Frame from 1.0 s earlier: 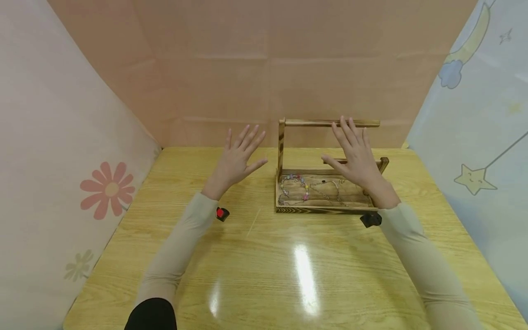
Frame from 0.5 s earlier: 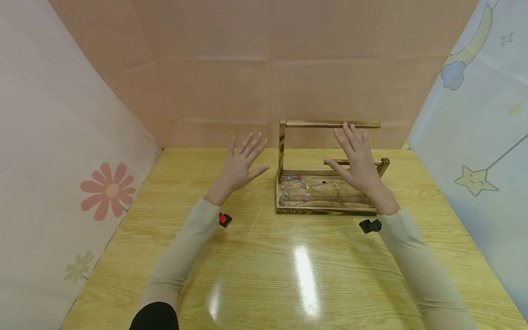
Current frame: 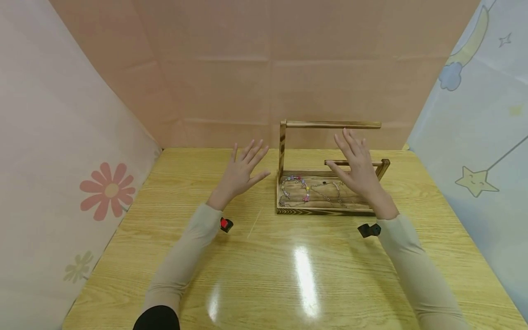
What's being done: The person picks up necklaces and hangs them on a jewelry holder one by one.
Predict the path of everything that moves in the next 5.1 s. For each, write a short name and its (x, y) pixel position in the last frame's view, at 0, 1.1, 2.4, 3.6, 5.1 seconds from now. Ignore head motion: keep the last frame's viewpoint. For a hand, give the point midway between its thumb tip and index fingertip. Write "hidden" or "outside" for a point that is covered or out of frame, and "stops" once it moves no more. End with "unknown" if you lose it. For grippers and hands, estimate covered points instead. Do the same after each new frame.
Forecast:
left hand: (271, 160) (275, 165) (281, 173) (284, 180) (287, 187)
right hand: (337, 149) (340, 164) (345, 177) (348, 179) (353, 175)

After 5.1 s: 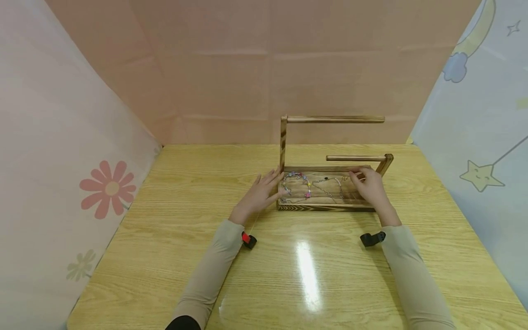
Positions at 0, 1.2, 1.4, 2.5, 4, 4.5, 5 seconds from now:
right hand: (355, 171) (354, 186) (354, 187) (357, 188) (356, 179) stops

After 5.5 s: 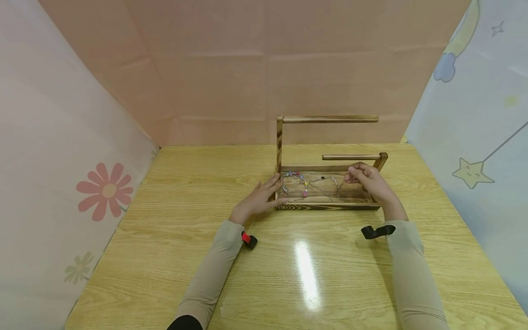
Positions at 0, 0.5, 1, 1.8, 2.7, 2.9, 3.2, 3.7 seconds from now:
thin gold chain necklace: (342, 186) (343, 185) (344, 183) (345, 180) (339, 177) (336, 176) (333, 173) (331, 167)
right hand: (355, 172) (356, 170) (358, 168) (356, 165) (349, 160) (346, 158) (343, 155) (340, 149)

